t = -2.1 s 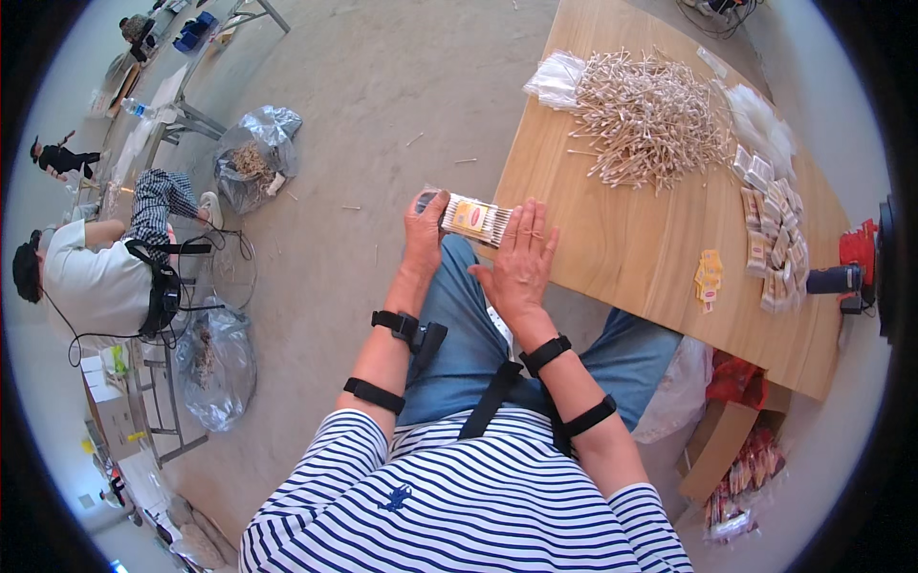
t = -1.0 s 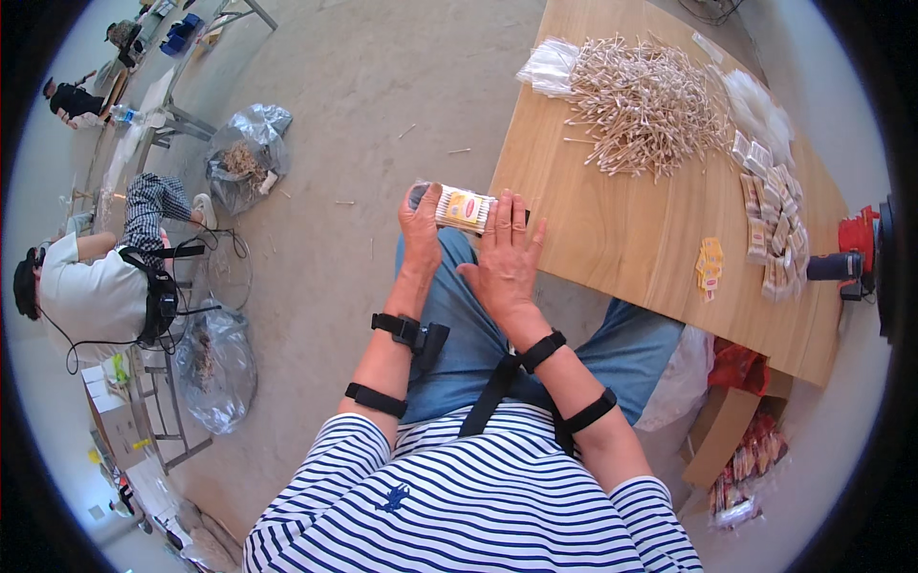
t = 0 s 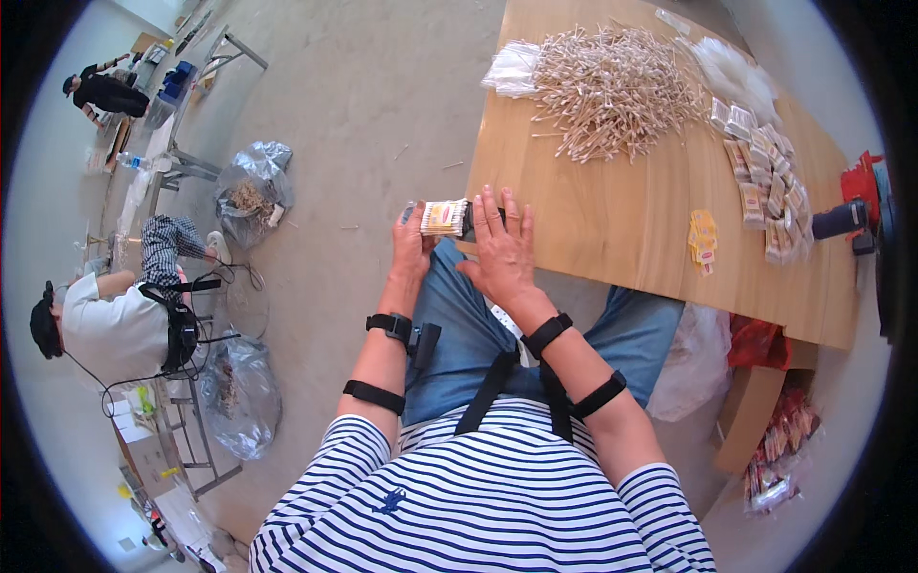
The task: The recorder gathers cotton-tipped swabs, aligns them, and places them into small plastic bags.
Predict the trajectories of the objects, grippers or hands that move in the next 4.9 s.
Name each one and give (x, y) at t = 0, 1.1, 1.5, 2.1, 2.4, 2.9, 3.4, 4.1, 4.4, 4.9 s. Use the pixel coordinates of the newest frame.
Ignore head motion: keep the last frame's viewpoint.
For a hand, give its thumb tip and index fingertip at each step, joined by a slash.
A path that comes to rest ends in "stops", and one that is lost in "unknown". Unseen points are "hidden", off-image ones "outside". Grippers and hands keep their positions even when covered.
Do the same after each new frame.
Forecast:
left hand: (421, 202)/(426, 207) (505, 198)/(490, 163) (566, 187)/(555, 147) (558, 232)/(558, 199) (563, 248)/(562, 208) (561, 251)/(564, 218) (561, 270)/(565, 223) (543, 293)/(561, 240) (536, 289)/(553, 237) (544, 293)/(555, 239)
right hand: (462, 268)/(480, 198) (547, 202)/(560, 159) (567, 210)/(574, 171) (583, 227)/(599, 180) (585, 223)/(604, 180) (585, 222)/(606, 181) (584, 235)/(593, 198) (587, 208)/(590, 206) (582, 219)/(580, 217) (576, 221)/(573, 220)

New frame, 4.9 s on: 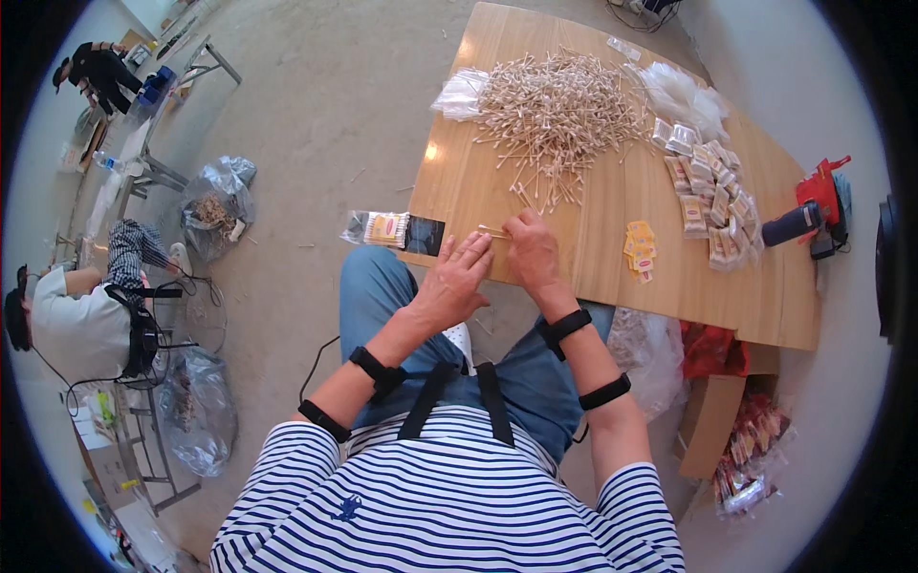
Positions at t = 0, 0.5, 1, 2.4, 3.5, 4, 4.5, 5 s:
left hand: (483, 304)/(492, 251) (488, 309)/(495, 252) (487, 311)/(494, 251) (492, 311)/(497, 243) (491, 308)/(498, 242) (499, 307)/(502, 234) (500, 307)/(503, 233) unknown
right hand: (513, 235)/(511, 234) (514, 242)/(512, 239) (515, 241)/(512, 237) (518, 240)/(518, 234) (510, 243)/(513, 243) (532, 213)/(537, 214) (524, 220)/(527, 219) (533, 216)/(535, 213)

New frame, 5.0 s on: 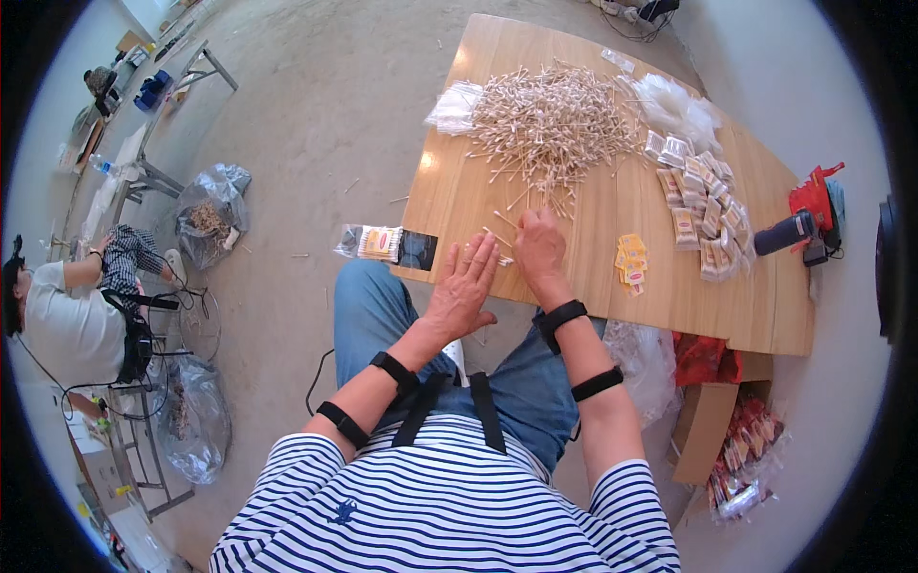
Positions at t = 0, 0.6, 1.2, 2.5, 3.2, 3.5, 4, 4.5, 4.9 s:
right hand: (523, 229)/(525, 226) (514, 209)/(525, 209) (511, 258)/(515, 245) (524, 243)/(524, 235) (505, 249)/(507, 247) (525, 238)/(536, 233) (542, 213)/(546, 215) (531, 221)/(533, 218) (523, 223)/(525, 224)

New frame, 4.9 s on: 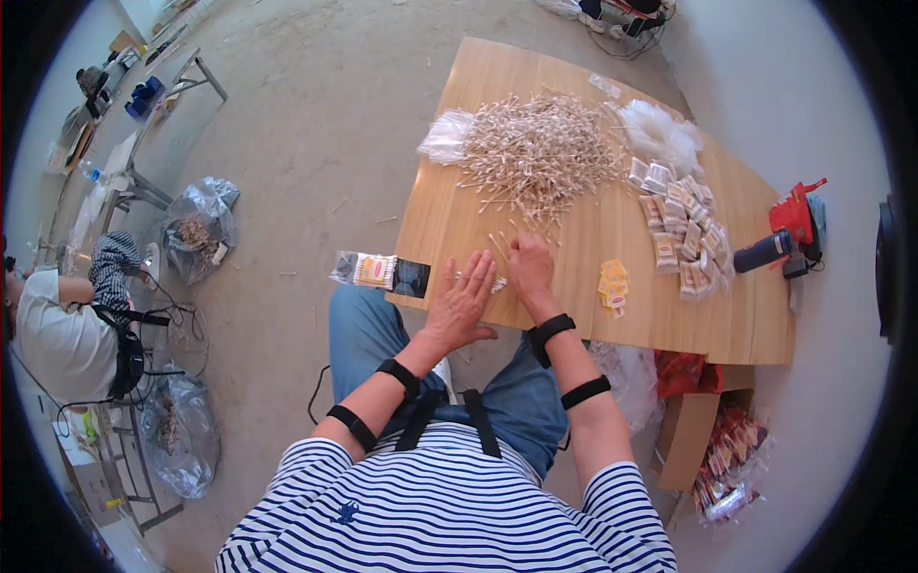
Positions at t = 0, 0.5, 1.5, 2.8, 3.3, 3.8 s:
right hand: (512, 249)/(514, 249) (500, 257)/(500, 256) (536, 232)/(536, 224) (538, 244)/(540, 243) (511, 257)/(510, 255) (507, 258)/(506, 258)

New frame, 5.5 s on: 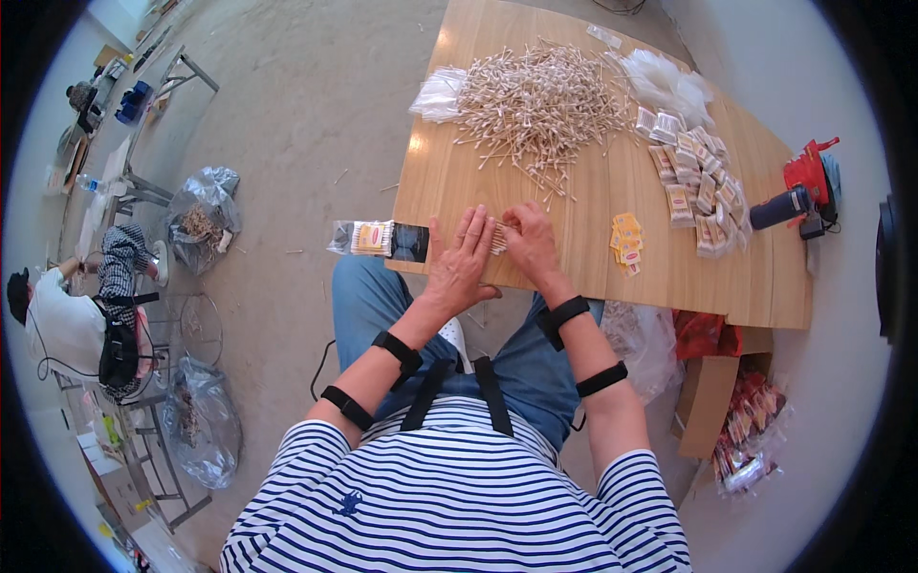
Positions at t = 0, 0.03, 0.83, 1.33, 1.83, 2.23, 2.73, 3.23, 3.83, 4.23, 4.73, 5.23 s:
small bunch of cotton swabs: (489, 238) (489, 238) (490, 238) (490, 240) (496, 233) (483, 241) (476, 238) (473, 237) (471, 229) stops
right hand: (510, 227)/(508, 222) (511, 227)/(509, 221) (509, 223)/(507, 220) (508, 226)/(506, 224) (494, 271)/(515, 218) (476, 292)/(493, 229) (480, 259)/(490, 217) (469, 254)/(484, 211) (473, 279)/(488, 218) (464, 284)/(482, 217) (464, 275)/(482, 214) (459, 281)/(481, 213)

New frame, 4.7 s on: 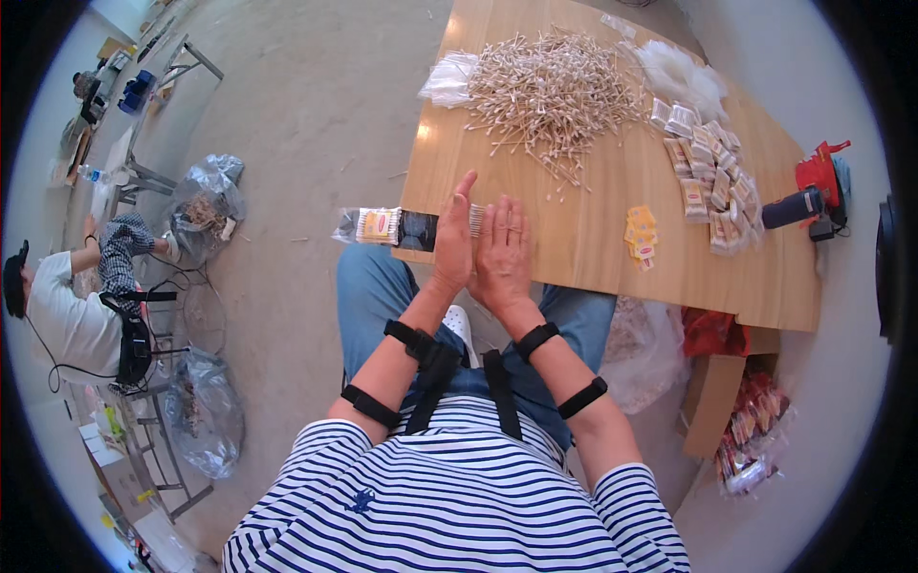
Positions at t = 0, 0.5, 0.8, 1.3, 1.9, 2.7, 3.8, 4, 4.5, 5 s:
small bunch of cotton swabs: (479, 222) (479, 219) (485, 219) (496, 226) (491, 224) (500, 232) (473, 222) stops
left hand: (452, 194)/(467, 174) (448, 191)/(467, 173) (468, 221)/(461, 180) (489, 280)/(481, 200) (484, 279)/(482, 205) (476, 262)/(479, 210) (455, 200)/(467, 179) (465, 200)/(473, 180) (432, 252)/(430, 241) (367, 224)/(382, 229)
right hand: (474, 267)/(493, 205) (468, 274)/(492, 204) (470, 275)/(496, 202) (494, 278)/(528, 207) (492, 273)/(500, 206) (494, 271)/(514, 216) (459, 281)/(484, 207) stops

